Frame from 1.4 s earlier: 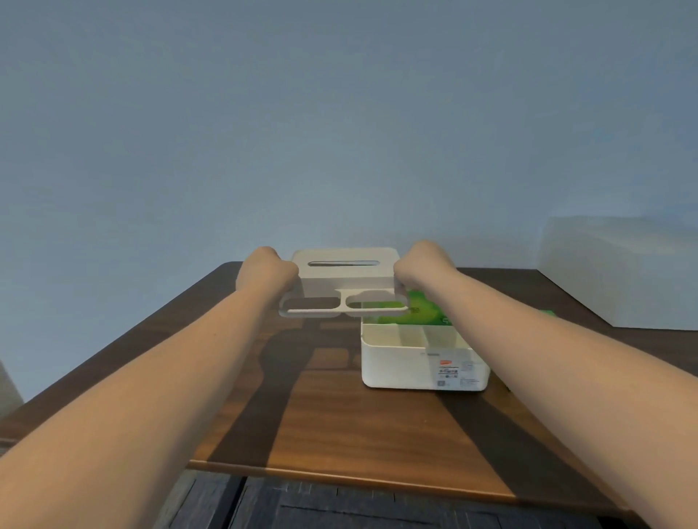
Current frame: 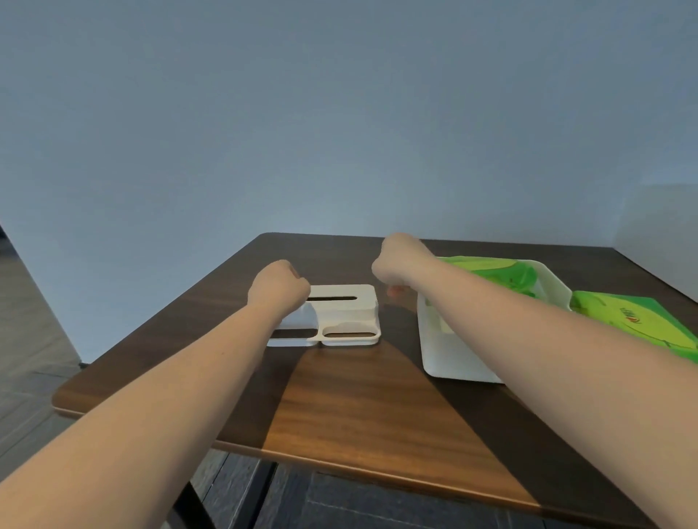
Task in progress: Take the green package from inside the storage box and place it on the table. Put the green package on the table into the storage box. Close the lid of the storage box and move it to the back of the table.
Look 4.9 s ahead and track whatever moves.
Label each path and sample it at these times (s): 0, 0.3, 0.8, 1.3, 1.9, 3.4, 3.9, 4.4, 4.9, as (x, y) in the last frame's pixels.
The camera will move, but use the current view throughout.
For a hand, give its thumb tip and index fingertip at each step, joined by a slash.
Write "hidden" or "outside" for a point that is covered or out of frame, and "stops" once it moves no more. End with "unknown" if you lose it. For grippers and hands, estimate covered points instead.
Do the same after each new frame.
white slotted box lid: (325, 312) (357, 315) (357, 315) (357, 315) (357, 315) (357, 315) (316, 309) (350, 255) (517, 267)
flat green package: (491, 276) (491, 276) (495, 284) (495, 203) (440, 253) hidden (416, 280) stops
thick green and white tissue package: (635, 321) (635, 321) (635, 321) (659, 338) (587, 213) (542, 275) stops
left hand: (294, 281)/(294, 282) (402, 260)/(398, 266) (471, 286)/(457, 270) (439, 202)/(443, 207) (400, 253)/(401, 252) (294, 279)/(284, 279) (282, 295)/(278, 292) (294, 259)/(297, 259) (417, 253)/(422, 250)
right hand: (393, 269)/(387, 282) (510, 226)/(502, 220) (562, 313)/(609, 293) (587, 317)/(613, 278) (530, 223)/(540, 164) (377, 272)/(372, 265) (361, 302)/(365, 310) (397, 241)/(397, 244) (542, 259)/(548, 260)

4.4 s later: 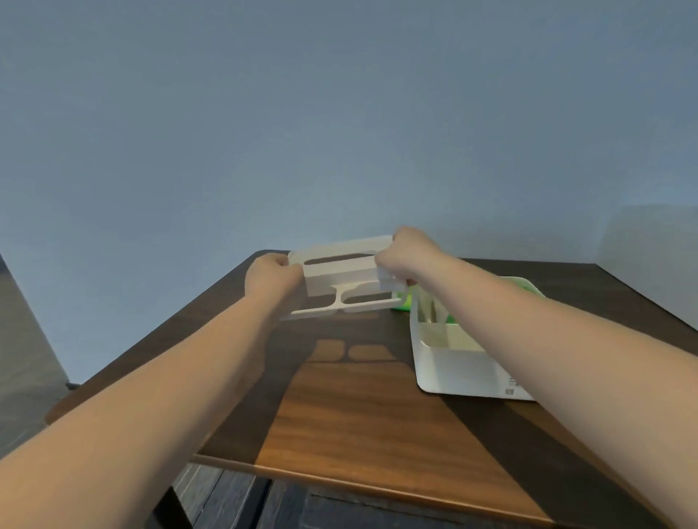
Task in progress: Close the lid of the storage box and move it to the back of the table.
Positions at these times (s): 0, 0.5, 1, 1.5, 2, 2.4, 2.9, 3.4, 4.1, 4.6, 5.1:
white slotted box lid: (345, 274) (473, 284) (483, 306) (484, 307) (481, 308) (481, 309) (481, 309) (485, 308) (491, 313) (500, 310) (581, 270)
white storage box: (469, 354) (469, 354) (469, 354) (469, 354) (469, 354) (469, 354) (469, 354) (490, 359) (492, 361) (496, 356) (581, 314)
thick green and white tissue package: (445, 312) (445, 312) (445, 312) (445, 312) (445, 312) (445, 312) (445, 312) (484, 292) (490, 296) (496, 292) (580, 255)
left hand: (290, 277)/(293, 277) (408, 271)/(413, 268) (432, 293)/(440, 290) (420, 282)/(416, 280) (414, 291)/(417, 272) (418, 293)/(420, 279) (416, 293)/(418, 273) (419, 284)/(419, 302) (423, 326)/(426, 337) (417, 324)/(423, 335) (507, 286)/(512, 298)
right hand: (389, 259)/(390, 262) (526, 276)/(532, 277) (527, 291)/(533, 295) (530, 297)/(529, 297) (535, 291)/(521, 282) (530, 284)/(515, 282) (526, 276)/(514, 291) (543, 285)/(537, 301) (547, 308)/(550, 299) (567, 359)/(553, 349) (640, 306)/(637, 302)

